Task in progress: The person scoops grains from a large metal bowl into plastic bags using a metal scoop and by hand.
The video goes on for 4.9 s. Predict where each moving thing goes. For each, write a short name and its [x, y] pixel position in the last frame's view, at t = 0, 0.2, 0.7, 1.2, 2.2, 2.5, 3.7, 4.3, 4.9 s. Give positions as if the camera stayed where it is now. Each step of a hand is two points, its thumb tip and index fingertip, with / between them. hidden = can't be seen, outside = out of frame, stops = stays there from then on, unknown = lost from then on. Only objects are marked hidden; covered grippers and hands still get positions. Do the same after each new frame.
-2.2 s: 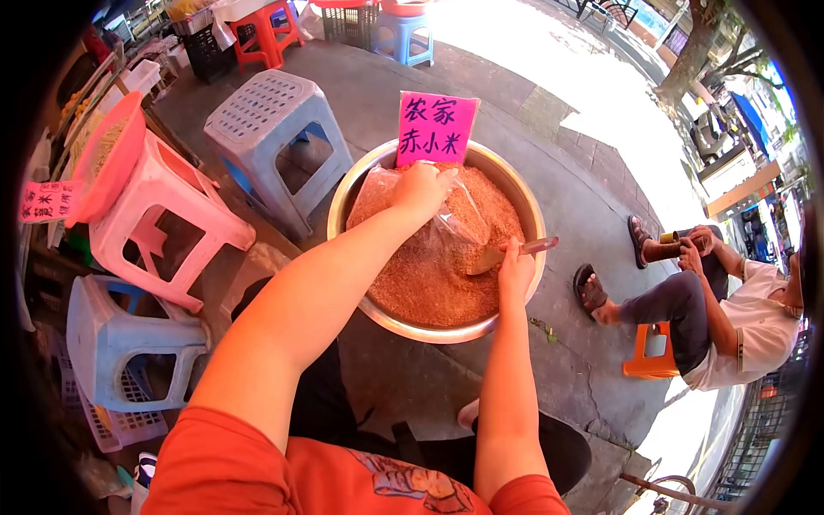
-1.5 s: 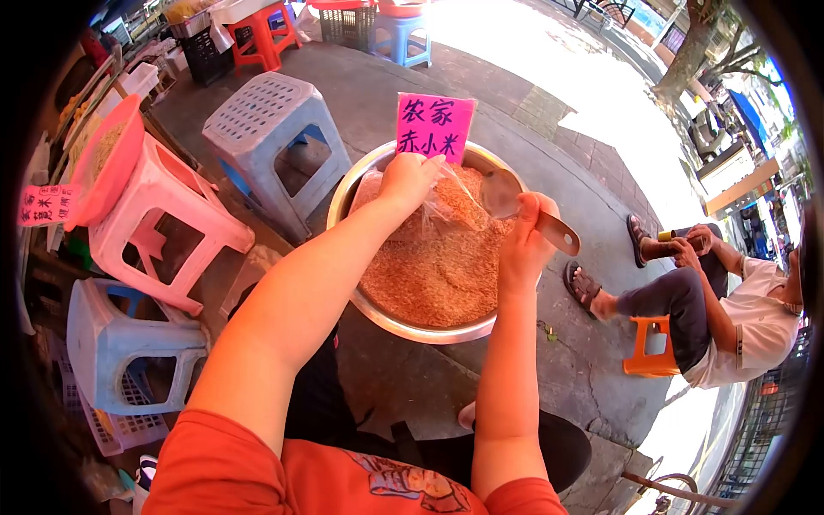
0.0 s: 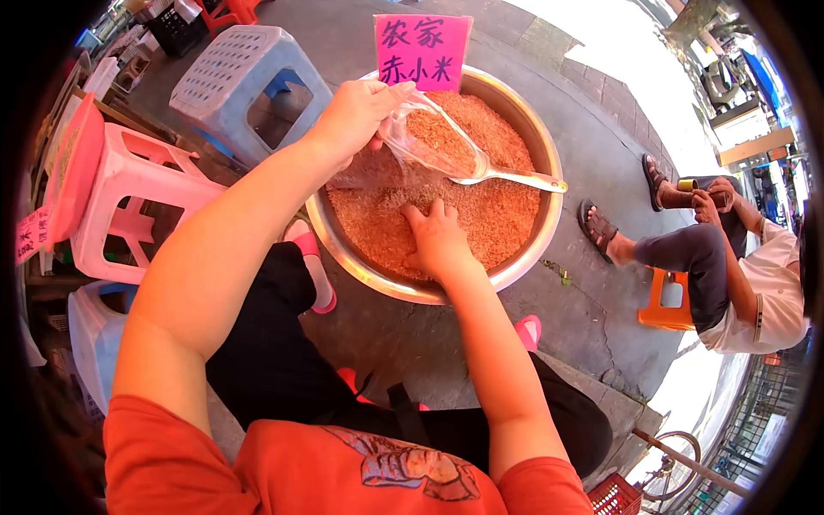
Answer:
clear plastic bag of grain: [406, 148] [406, 147] [396, 151] [402, 150] [407, 150] [405, 149] [353, 114] [397, 131] [426, 140]
left hand: [413, 84]/[398, 114] [412, 81]/[398, 111] [399, 85]/[383, 113] [404, 95]/[378, 109] [407, 97]/[383, 108] [409, 97]/[382, 109] [333, 44]/[323, 78] [363, 70]/[362, 79] [443, 160]/[408, 146]
right hand: [413, 250]/[415, 215] [454, 214]/[454, 195] [422, 276]/[433, 279] [480, 200]/[473, 189] [443, 191]/[455, 169] [455, 197]/[462, 171] [421, 43]/[397, 86] [458, 86]/[467, 120] [461, 95]/[439, 115]

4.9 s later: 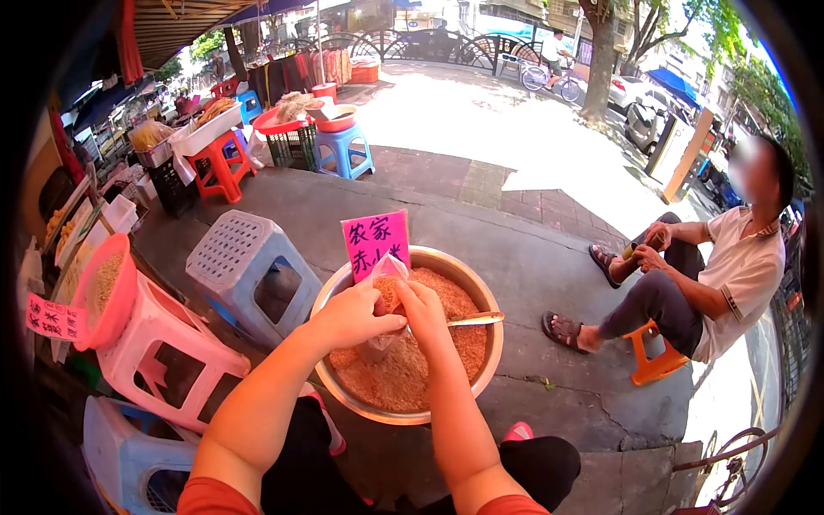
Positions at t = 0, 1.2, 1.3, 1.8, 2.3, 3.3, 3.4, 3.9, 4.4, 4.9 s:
clear plastic bag of grain: [385, 313] [353, 290] [361, 281] [276, 293] [188, 425] [217, 459] [217, 458] [211, 443] [205, 424] [208, 428]
left hand: [395, 323]/[375, 318] [345, 252]/[338, 275] [336, 245]/[331, 269] [265, 230]/[273, 254] [168, 407]/[185, 420] [187, 449]/[191, 448] [186, 448]/[190, 447] [182, 434]/[189, 435] [184, 423]/[190, 424] [176, 413]/[182, 417]
right hand: [399, 282]/[391, 295] [418, 285]/[410, 281] [410, 290]/[391, 286] [431, 289]/[426, 288] [397, 306]/[393, 301] [403, 316]/[402, 310] [406, 316]/[404, 310] [399, 320]/[398, 314] [387, 315]/[385, 311] [366, 319]/[364, 315]

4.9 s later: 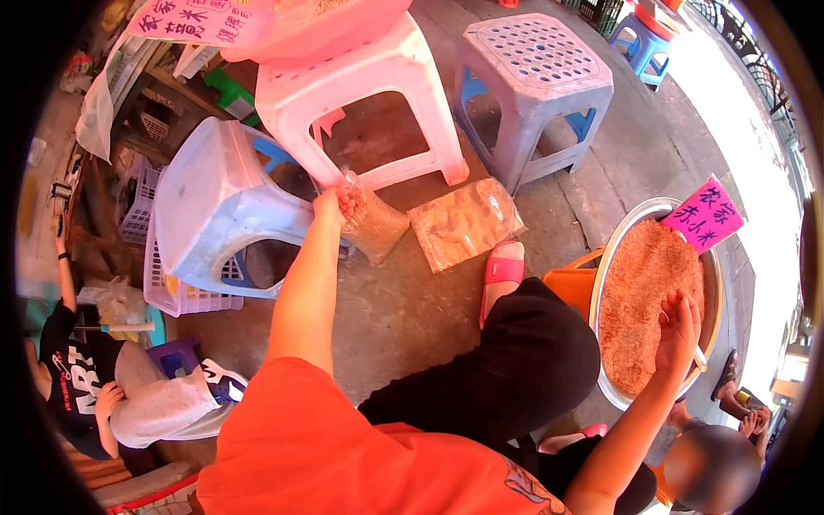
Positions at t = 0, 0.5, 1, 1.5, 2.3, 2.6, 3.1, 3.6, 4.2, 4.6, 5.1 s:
metal scoop: [697, 354] [697, 354] [697, 354] [697, 354] [697, 354] [697, 354] [680, 329] [691, 317] [671, 323] [709, 351] [696, 361]
clear plastic bag: [465, 223] [465, 223] [474, 215] [651, 235] [743, 318] [733, 280] [697, 286] [698, 233] [703, 236] [690, 284] [657, 285]
left hand: [337, 182]/[342, 190] [424, 250]/[421, 258] [471, 225]/[467, 228] [695, 321]/[700, 302] [762, 302]/[766, 292] [755, 257]/[749, 248] [709, 276]/[707, 257] [701, 207]/[702, 197] [709, 215]/[707, 203] [690, 294]/[692, 282] [672, 312]/[671, 296]
right hand: [685, 300]/[681, 290] [674, 315]/[671, 307] [669, 313]/[666, 303] [690, 288]/[706, 249] [753, 331]/[761, 314] [748, 327]/[758, 313] [698, 361]/[707, 359] [710, 321]/[704, 316] [679, 320]/[683, 310] [720, 356]/[716, 351] [713, 371]/[704, 360]

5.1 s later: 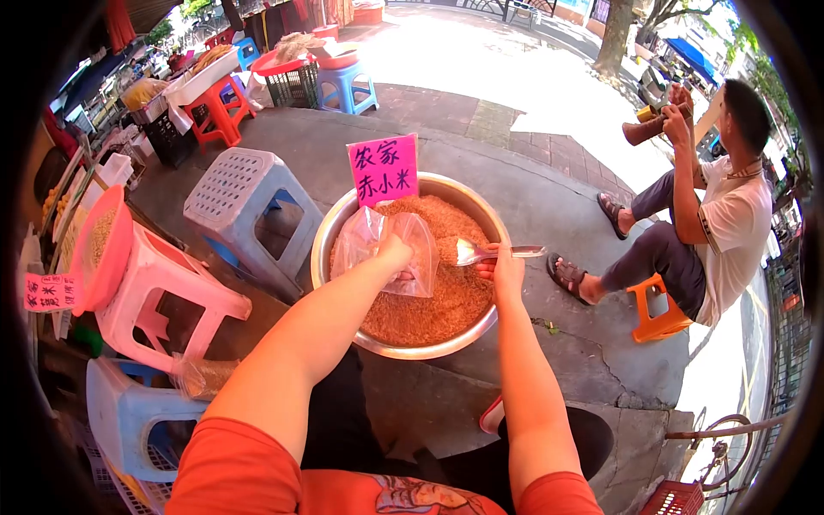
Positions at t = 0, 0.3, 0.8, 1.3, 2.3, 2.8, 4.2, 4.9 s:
metal scoop: [487, 254] [466, 233] [486, 250] [433, 222] [474, 230] [456, 230] [476, 252] [446, 223]
clear plastic bag: [384, 252] [388, 244] [381, 245] [383, 245] [384, 247] [378, 247] [367, 243] [375, 243]
left hand: [412, 254]/[407, 245] [415, 242]/[415, 241] [390, 234]/[388, 238] [393, 231]/[390, 230] [380, 241]/[381, 239] [392, 245]/[391, 240] [361, 214]/[355, 216] [385, 209]/[375, 218]
right hand: [506, 240]/[489, 245] [478, 223]/[469, 226] [490, 238]/[484, 246] [439, 213]/[439, 208] [475, 218]/[478, 224] [469, 214]/[456, 221] [473, 238]/[470, 247] [450, 214]/[449, 213]

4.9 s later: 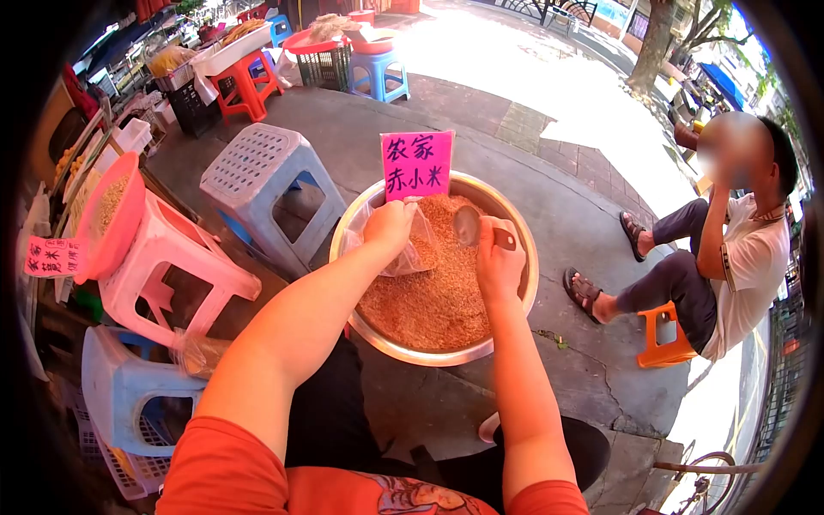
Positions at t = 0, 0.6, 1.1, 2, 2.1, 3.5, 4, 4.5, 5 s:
metal scoop: [480, 230] [487, 248] [493, 257] [500, 253] [500, 271] [475, 245] [488, 261] [500, 264] [448, 239]
left hand: [416, 207]/[403, 214] [420, 221]/[406, 228] [409, 209]/[398, 222] [399, 213]/[390, 224] [398, 213]/[389, 223] [402, 225]/[393, 231] [394, 206]/[391, 214] [380, 213]/[377, 219] [409, 224]/[396, 225]
right hand: [486, 223]/[484, 221] [506, 233]/[488, 240] [498, 244]/[498, 250] [504, 240]/[502, 246] [507, 253]/[496, 261] [495, 226]/[478, 239] [495, 244]/[496, 251] [502, 248]/[495, 259] [460, 223]/[454, 230]

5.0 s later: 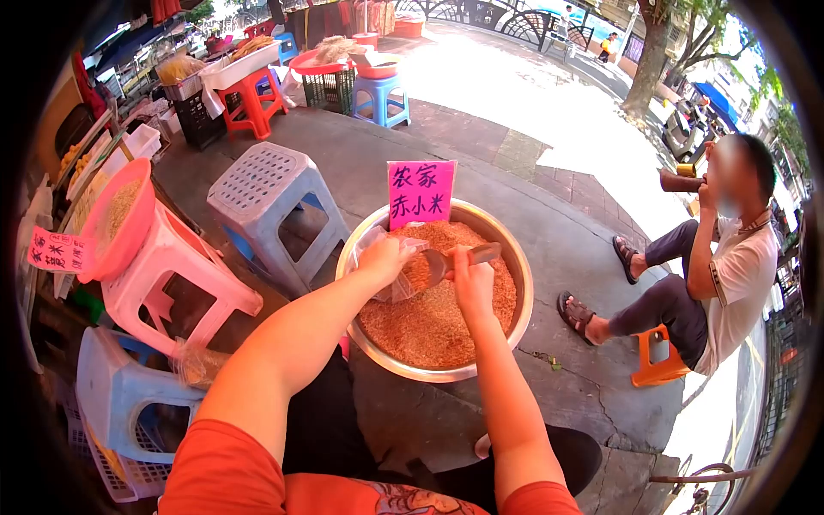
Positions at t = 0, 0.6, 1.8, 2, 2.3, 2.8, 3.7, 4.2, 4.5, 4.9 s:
metal scoop: [451, 263] [492, 290] [485, 266] [418, 256] [486, 260] [490, 275] [489, 297] [407, 274] [485, 257] [494, 287]
left hand: [413, 248]/[400, 249] [397, 255]/[386, 255] [409, 251]/[395, 252] [403, 248]/[395, 252] [392, 253]/[386, 250] [407, 254]/[400, 246] [403, 256]/[397, 251] [404, 244]/[393, 254] [402, 249]/[389, 254] [408, 250]/[392, 258]
right hand: [462, 248]/[456, 255] [503, 275]/[493, 285] [500, 252]/[481, 260] [427, 257]/[428, 257] [487, 248]/[487, 254] [500, 259]/[484, 267] [496, 282]/[484, 288] [412, 265]/[409, 264] [497, 247]/[491, 251] [511, 271]/[491, 278]

